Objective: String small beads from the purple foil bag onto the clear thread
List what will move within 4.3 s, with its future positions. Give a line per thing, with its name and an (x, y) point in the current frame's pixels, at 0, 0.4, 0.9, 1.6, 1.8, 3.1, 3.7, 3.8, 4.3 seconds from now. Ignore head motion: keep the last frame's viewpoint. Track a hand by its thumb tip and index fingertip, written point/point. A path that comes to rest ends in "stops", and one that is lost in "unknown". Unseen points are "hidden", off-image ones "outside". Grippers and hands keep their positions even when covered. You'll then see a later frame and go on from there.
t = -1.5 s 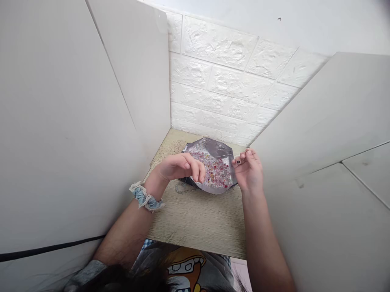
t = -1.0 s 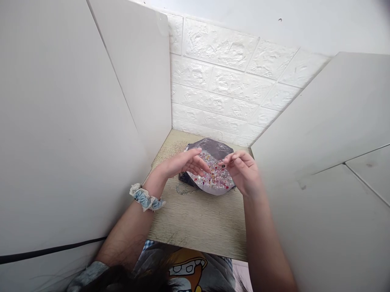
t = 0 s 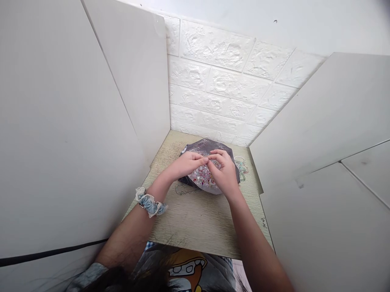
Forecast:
clear beading thread: (207, 160) (203, 151) (199, 149) (203, 154) (204, 156) (208, 160) (208, 161) (208, 161) (212, 161)
small dark bead: hidden hidden hidden hidden (206, 161) (210, 160) (209, 161) (210, 161) (215, 167)
left hand: (211, 160)/(210, 167) (205, 150)/(205, 153) (200, 149)/(199, 152) (205, 154)/(205, 159) (205, 156)/(205, 161) (209, 161)/(209, 168) (210, 160)/(210, 168) (211, 161)/(210, 168) (210, 161)/(207, 167)
right hand: (209, 161)/(206, 161) (204, 169)/(201, 171) (200, 172)/(200, 176) (199, 172)/(199, 176) (203, 165)/(201, 167) (211, 160)/(211, 160) (209, 161)/(209, 161) (210, 162)/(209, 162) (216, 159)/(217, 161)

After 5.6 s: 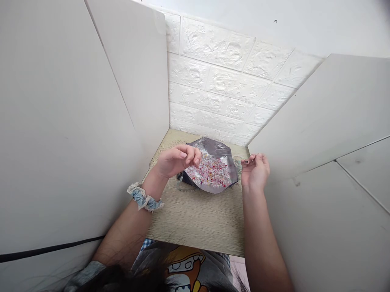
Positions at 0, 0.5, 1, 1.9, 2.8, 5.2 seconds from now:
clear beading thread: (219, 157) (214, 158) (206, 158) (211, 160) (203, 160) (187, 143)
small dark bead: (246, 162) (228, 164) hidden hidden hidden hidden
left hand: (188, 156)/(183, 163) (199, 154)/(194, 175) (204, 151)/(209, 161) (210, 160)/(210, 173) (192, 139)/(209, 137) (186, 138)/(188, 140)
right hand: (260, 152)/(258, 157) (243, 153)/(241, 155) (212, 167)/(208, 168) (218, 161)/(215, 162) (208, 163)/(204, 164) unknown

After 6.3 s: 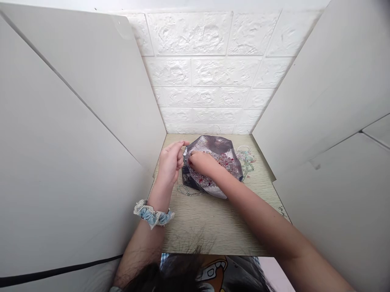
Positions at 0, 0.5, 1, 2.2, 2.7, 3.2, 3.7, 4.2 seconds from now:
clear beading thread: (185, 145) (194, 153) (206, 156) (206, 159) (210, 158) (222, 147) (222, 148) (211, 153)
small dark bead: hidden hidden (209, 154) (208, 158) (212, 159) (214, 160) (217, 161) (220, 163)
left hand: (184, 142)/(188, 145) (197, 153)/(198, 157) (207, 158)/(209, 165) (208, 160)/(211, 166) (210, 158)/(209, 164) (193, 163)/(194, 166) (188, 168)/(193, 169) (189, 145)/(201, 163)
right hand: (193, 162)/(194, 165) (195, 159)/(195, 163) (212, 155)/(212, 155) (208, 159)/(208, 159) (213, 157)/(214, 159) (259, 140)/(259, 143) (260, 140)/(260, 143) (237, 151)/(236, 153)

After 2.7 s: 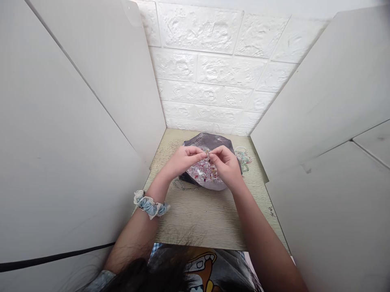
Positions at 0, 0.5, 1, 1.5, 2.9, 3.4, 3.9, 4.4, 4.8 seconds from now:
clear beading thread: (207, 155) (220, 145) (220, 145) (209, 149) (199, 149) (198, 148) (197, 147) (194, 148) (190, 148)
small dark bead: (209, 156) (211, 157) (214, 158) (217, 159) hidden hidden hidden hidden hidden
left hand: (207, 155)/(206, 161) (190, 158)/(191, 160) (185, 162)/(190, 163) (189, 140)/(199, 158) (201, 147)/(202, 152) (200, 147)/(200, 152) (199, 147)/(198, 152) (196, 147)/(195, 153) (191, 147)/(191, 153)
right hand: (211, 154)/(212, 156) (256, 141)/(256, 144) (258, 141)/(257, 144) (235, 149)/(234, 151) (203, 169)/(202, 171) (213, 166)/(211, 170) (209, 166)/(205, 170) (213, 161)/(206, 159) (215, 158)/(208, 157)

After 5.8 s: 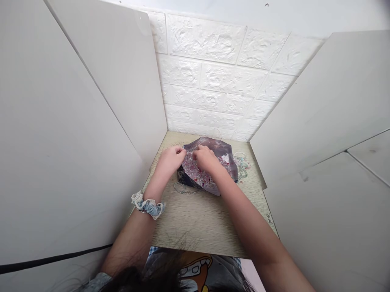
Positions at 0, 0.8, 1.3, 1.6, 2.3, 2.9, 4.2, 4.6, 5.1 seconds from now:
clear beading thread: (185, 152) (186, 152) (186, 152) (186, 152) (197, 153) (203, 158) (204, 158) (208, 160) (216, 156)
small dark bead: hidden hidden hidden hidden (202, 154) (205, 157) (207, 159) (214, 162) (240, 157)
left hand: (186, 152)/(184, 159) (187, 152)/(185, 160) (187, 152)/(185, 160) (187, 152)/(185, 160) (199, 154)/(196, 161) (205, 157)/(203, 165) (203, 160)/(202, 164) (204, 160)/(204, 166) (188, 160)/(185, 168)
right hand: (201, 157)/(194, 160) (189, 155)/(189, 157) (192, 155)/(191, 158) (192, 155)/(190, 158) (203, 153)/(202, 155) (207, 157)/(207, 158) (210, 158)/(207, 161) (224, 151)/(223, 153) (258, 148)/(254, 152)

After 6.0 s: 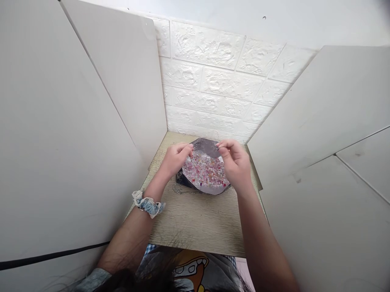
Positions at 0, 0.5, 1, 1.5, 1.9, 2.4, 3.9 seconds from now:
clear beading thread: (205, 146) (202, 153) (200, 151) (196, 148) (202, 156) (203, 159) (202, 159)
left hand: (192, 145)/(193, 157) (204, 155)/(202, 159) (199, 150)/(201, 154) (195, 147)/(197, 152) (204, 157)/(202, 163) (203, 160)/(203, 167) (203, 161)/(205, 168)
right hand: (223, 148)/(219, 149) (204, 154)/(200, 155) (209, 161)/(204, 162) (204, 162)/(203, 166) (207, 156)/(206, 155) stops

